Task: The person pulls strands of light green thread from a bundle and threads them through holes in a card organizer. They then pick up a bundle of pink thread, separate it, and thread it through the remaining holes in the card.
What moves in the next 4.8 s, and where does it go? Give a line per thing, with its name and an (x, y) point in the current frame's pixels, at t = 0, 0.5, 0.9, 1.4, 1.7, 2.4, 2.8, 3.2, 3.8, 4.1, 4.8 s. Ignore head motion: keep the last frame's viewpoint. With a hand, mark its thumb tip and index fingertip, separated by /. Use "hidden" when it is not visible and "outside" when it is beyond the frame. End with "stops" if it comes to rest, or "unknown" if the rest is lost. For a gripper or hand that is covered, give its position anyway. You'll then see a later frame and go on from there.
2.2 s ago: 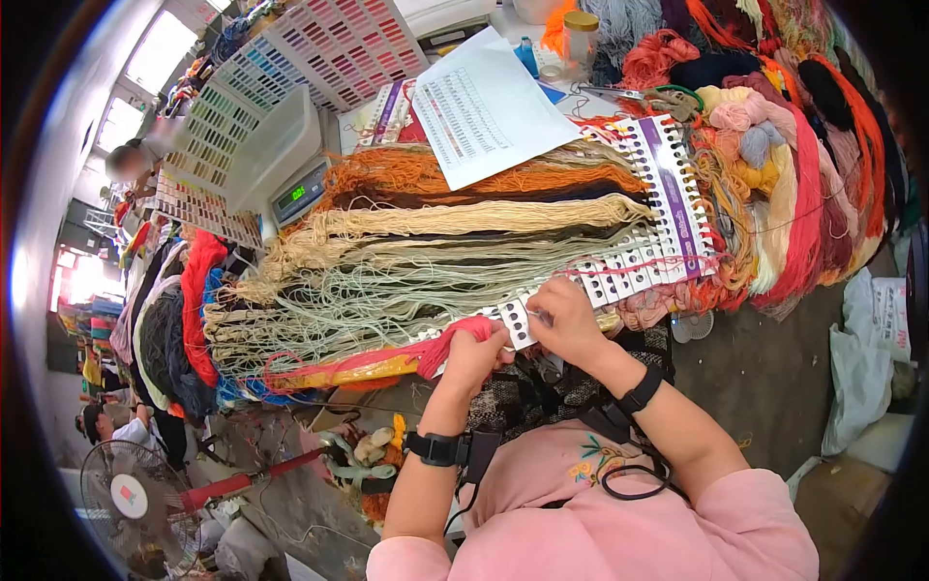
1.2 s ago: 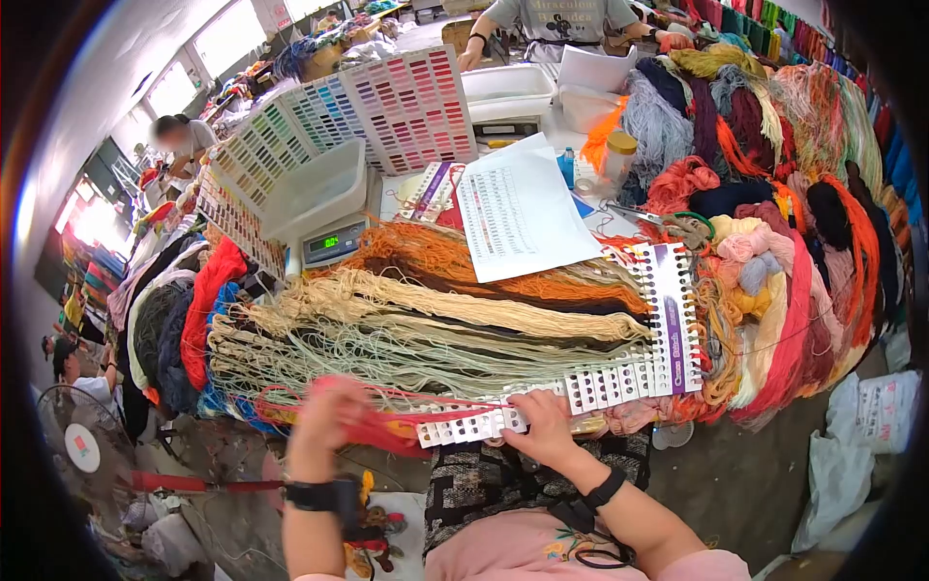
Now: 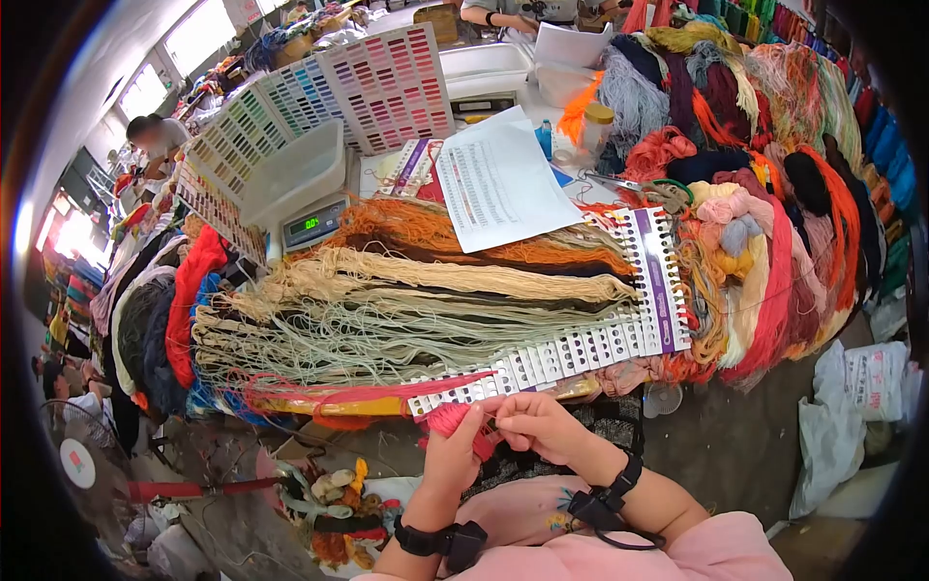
pink thread bundle: (453, 423) (457, 424) (464, 424) (351, 441) (463, 376) (465, 373) (470, 371) (364, 422) (490, 420) (487, 415) (480, 364)
white perforated thread organizer card: (456, 395) (456, 395) (456, 395) (456, 395) (456, 395) (486, 376) (495, 376) (473, 389) (478, 385) (478, 385) (497, 381)
left hand: (477, 408)/(496, 399) (462, 403)/(492, 396) (466, 400)/(496, 397) (311, 418)/(323, 410) (514, 372)/(514, 376) (499, 365)/(505, 367) (504, 376)/(507, 377) (350, 391)/(365, 388) (484, 395)/(513, 391) (489, 396)/(505, 398) (527, 366)/(528, 372)
right hand: (503, 422)/(498, 422) (498, 421)/(492, 422) (502, 417)/(497, 420) (783, 277)/(779, 276) (539, 353)/(538, 352) (529, 380)/(529, 368) (528, 381)/(530, 359) (519, 389)/(526, 360) (518, 411)/(513, 414) (540, 401)/(536, 403) (552, 354)/(556, 352)

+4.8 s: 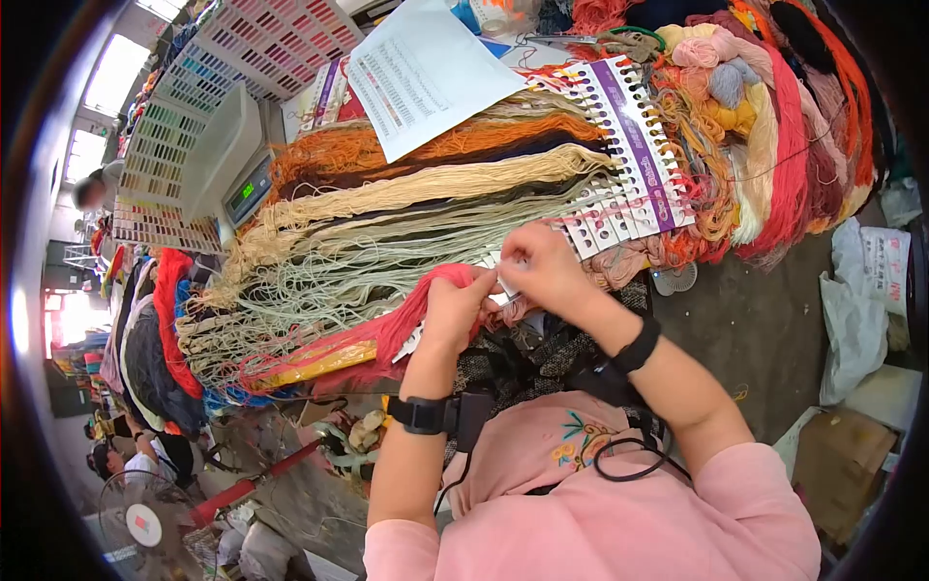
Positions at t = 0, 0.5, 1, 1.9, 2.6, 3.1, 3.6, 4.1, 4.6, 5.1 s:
pink thread bundle: (433, 288) (438, 284) (441, 290) (421, 308) (422, 324) (298, 376) (441, 359) stops
white perforated thread organizer card: (459, 302) (469, 286) (475, 284) (478, 295) (470, 293) (453, 310) (432, 313) stops
left hand: (488, 277)/(493, 282) (490, 271)/(500, 271) (481, 270)/(488, 268) (436, 283)/(450, 287) (457, 305)/(473, 287) (254, 354)/(255, 359) (428, 327)/(469, 309) (438, 330)/(471, 310) (431, 327)/(472, 308) (429, 323)/(473, 304)
right hand: (511, 258)/(517, 254) (511, 276)/(509, 257) (511, 280)/(508, 268) (527, 267)/(517, 265) (525, 269)/(515, 266) (506, 294)/(499, 254) (480, 338)/(482, 340) (481, 337)/(476, 347) (483, 329)/(476, 333) (473, 330)/(468, 336)

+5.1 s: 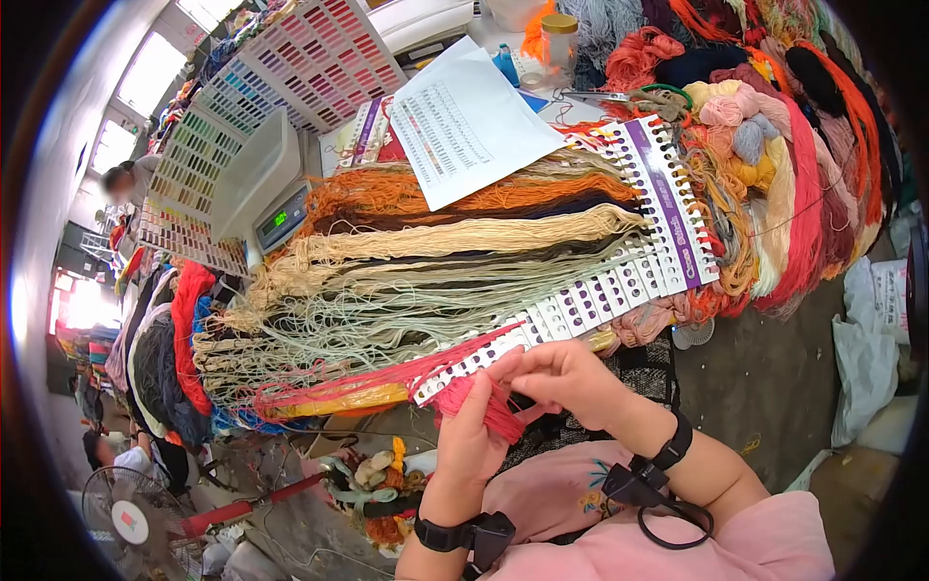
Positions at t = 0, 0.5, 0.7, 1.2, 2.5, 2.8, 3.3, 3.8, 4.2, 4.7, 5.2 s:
pink thread bundle: (476, 404) (470, 404) (461, 408) (450, 363) (477, 329) (367, 379) (481, 398) (488, 406) (416, 411) (487, 328) (488, 331)
white perforated thread organizer card: (470, 360) (470, 360) (470, 360) (470, 360) (545, 317) (520, 339) (482, 368) (482, 368) (482, 368) (482, 368) (510, 316)
left hand: (473, 372)/(514, 356) (487, 375)/(510, 364) (441, 378)/(459, 376) (491, 346)/(502, 348) (517, 320)/(531, 312) (348, 345)/(351, 346) (469, 365)/(512, 347) (501, 383)/(528, 366) (359, 399)/(354, 405) (543, 312)/(548, 317) (554, 309)/(556, 324)
right hand: (516, 381)/(510, 386) (530, 380)/(527, 385) (600, 325)/(588, 331) (597, 271)/(600, 266) (564, 320)/(558, 314) (552, 336)/(551, 303) (536, 373)/(537, 371) (534, 390)/(527, 399) (703, 276)/(695, 273) (579, 289)/(582, 287) (570, 329)/(565, 309)

